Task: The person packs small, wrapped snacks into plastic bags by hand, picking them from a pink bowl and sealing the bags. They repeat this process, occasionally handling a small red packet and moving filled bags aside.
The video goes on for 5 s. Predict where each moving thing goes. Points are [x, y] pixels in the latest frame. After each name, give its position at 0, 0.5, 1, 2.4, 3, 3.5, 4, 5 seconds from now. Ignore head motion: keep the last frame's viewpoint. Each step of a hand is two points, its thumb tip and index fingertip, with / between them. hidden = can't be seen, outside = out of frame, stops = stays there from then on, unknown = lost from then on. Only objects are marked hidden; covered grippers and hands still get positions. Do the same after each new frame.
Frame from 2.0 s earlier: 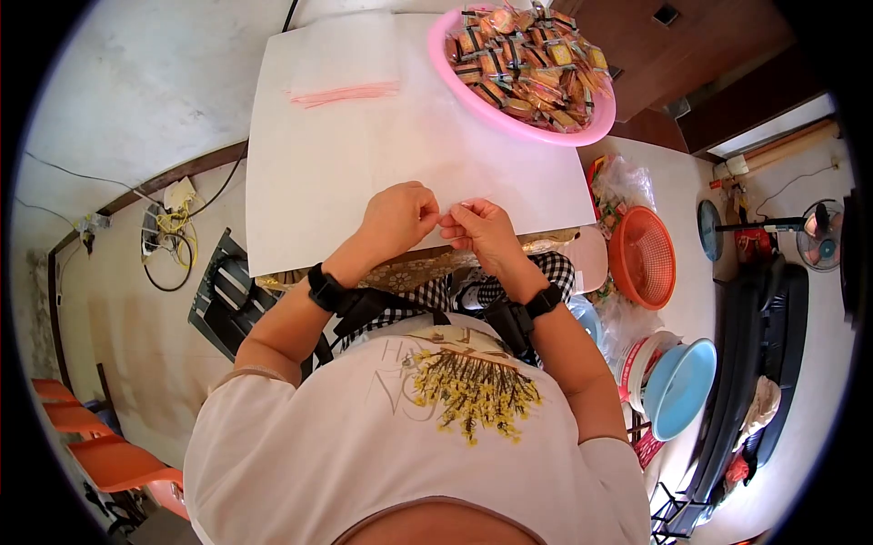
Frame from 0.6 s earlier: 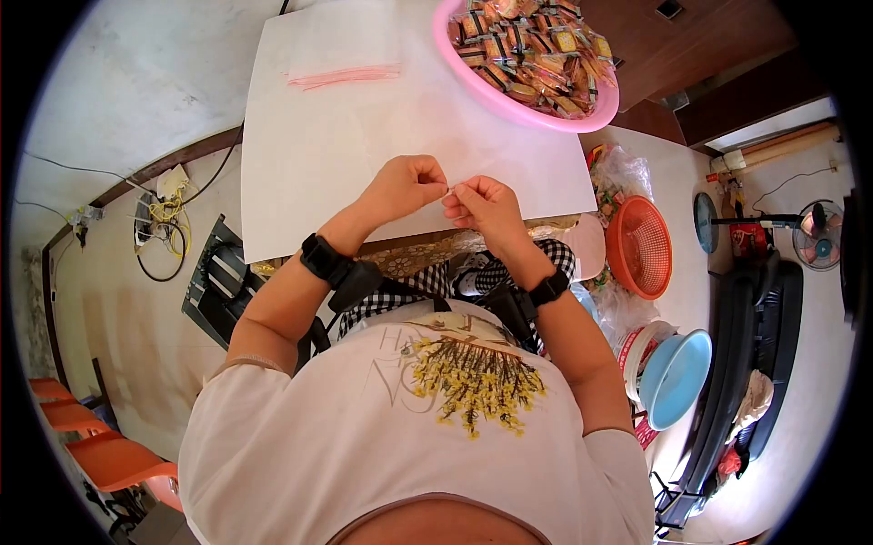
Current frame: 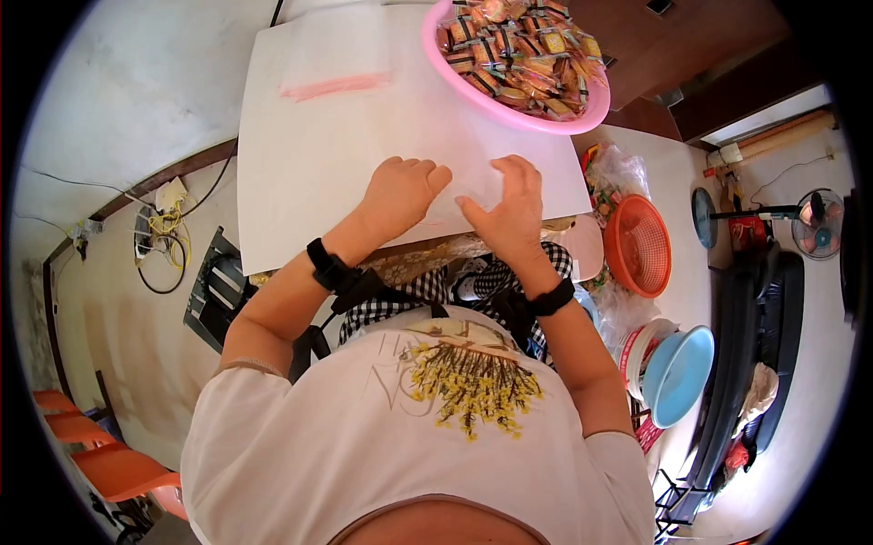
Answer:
clear plastic zip bag: [454, 188] [437, 166] [438, 178] [424, 178] [436, 168] [438, 161] [429, 163] [431, 147]
wrapped square biscuit: hidden hidden hidden [411, 172] [412, 153] [412, 139] stops
wrapped square biscuit: hidden hidden hidden hidden hidden hidden [461, 53] [436, 170]
left hand: [434, 186]/[432, 183] [407, 168]/[402, 153] [492, 90]/[465, 75] [404, 186]/[406, 170] [443, 138]/[450, 125] [485, 53]/[494, 52] [447, 56]/[446, 50] [414, 196]/[429, 174]
right hand: [471, 191]/[494, 173] [462, 208]/[457, 200] [456, 207]/[458, 201] [438, 213]/[444, 215] [455, 200]/[460, 202] [455, 201]/[463, 203] [455, 199]/[461, 203] [453, 192]/[458, 194]

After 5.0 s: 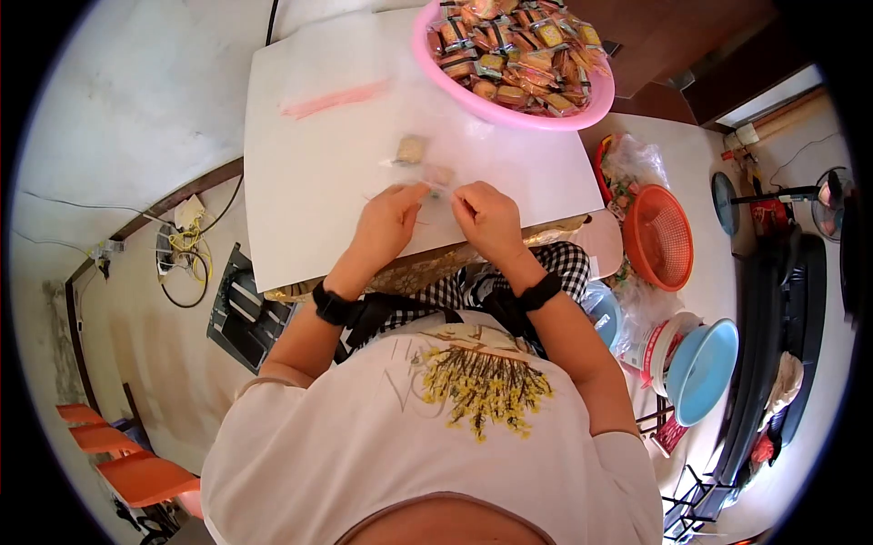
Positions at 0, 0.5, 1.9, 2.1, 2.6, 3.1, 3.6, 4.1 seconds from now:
clear plastic zip bag: [428, 157] [440, 158] [428, 163] [429, 157] [431, 150] [452, 142] [450, 140] [435, 167]
wrapped square biscuit: [436, 178] [450, 158] [458, 126] stops
wrapped square biscuit: hidden hidden [437, 67] [411, 182] [460, 167] [489, 159] [489, 142] [472, 157]
left hand: [416, 207]/[428, 184] [425, 172]/[434, 165] [423, 86]/[422, 72] [387, 195]/[394, 180] [426, 209]/[437, 197] [452, 197]/[452, 194] [462, 189]/[475, 167] [457, 201]/[471, 177]
right hand: [454, 201]/[459, 202] [451, 211]/[457, 214] [456, 204]/[464, 207] [458, 200]/[464, 202] [455, 203]/[457, 200] [471, 196]/[474, 194] [467, 197]/[468, 193] [456, 226]/[452, 221]

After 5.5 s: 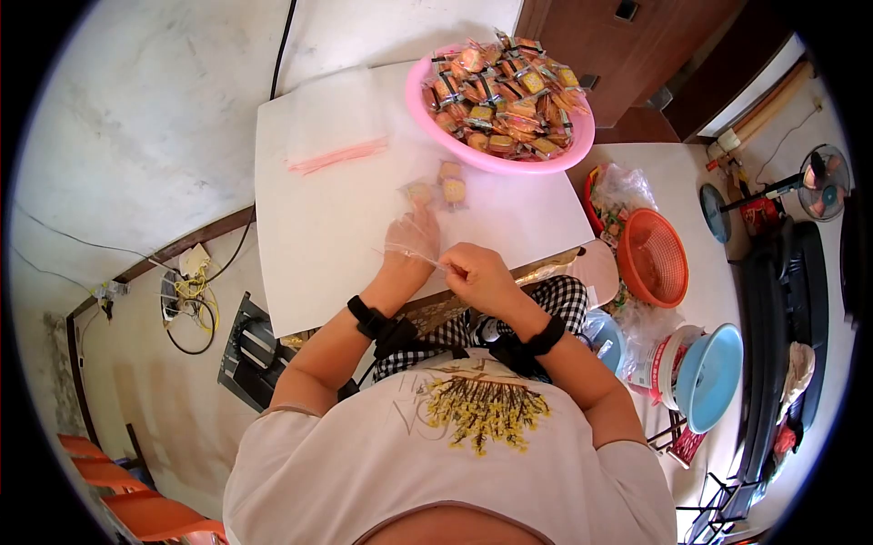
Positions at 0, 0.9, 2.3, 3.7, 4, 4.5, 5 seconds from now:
wrapped square biscuit: hidden hidden hidden [456, 139] [423, 278] [447, 203] [448, 200]
left hand: [424, 235]/[422, 210] [443, 213]/[440, 195] [445, 264]/[459, 238] [449, 146]/[455, 144] [415, 265]/[425, 264] [436, 211]/[446, 203] [441, 232]/[450, 202]
right hand: [450, 271]/[448, 266] [443, 277]/[442, 272] [458, 269]/[456, 263] [465, 244]/[467, 241] [460, 241]/[463, 242] [445, 261]/[446, 256] [452, 266]/[453, 262]

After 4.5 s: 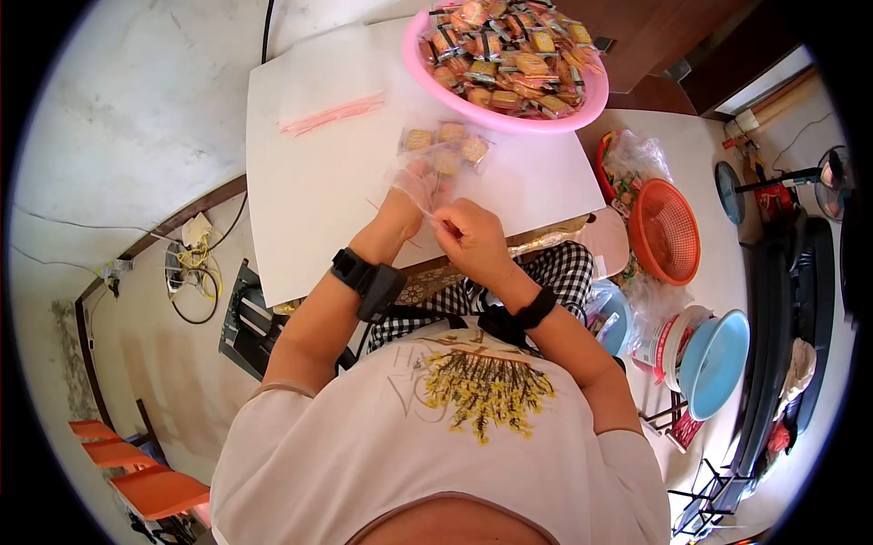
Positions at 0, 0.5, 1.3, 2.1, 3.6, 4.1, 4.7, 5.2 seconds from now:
clear plastic zip bag: [432, 168] [435, 169] [446, 181] [440, 178] [435, 171] [435, 171] [443, 181] [443, 178]
wrapped round cracker: hidden hidden hidden [473, 73] [423, 169] [421, 135] stops
left hand: [431, 171]/[443, 163] [437, 193]/[447, 162] [527, 60]/[505, 55] [479, 80]/[480, 74] [429, 214]/[435, 177] [437, 217]/[444, 186] [514, 70]/[486, 77] [496, 69]/[491, 77]
right hand: [439, 226]/[439, 221] [447, 230]/[449, 226] [463, 215]/[467, 215] [464, 212]/[467, 213] [435, 233]/[440, 232] [447, 225]/[449, 223] [463, 213]/[467, 213] [463, 214]/[465, 215]

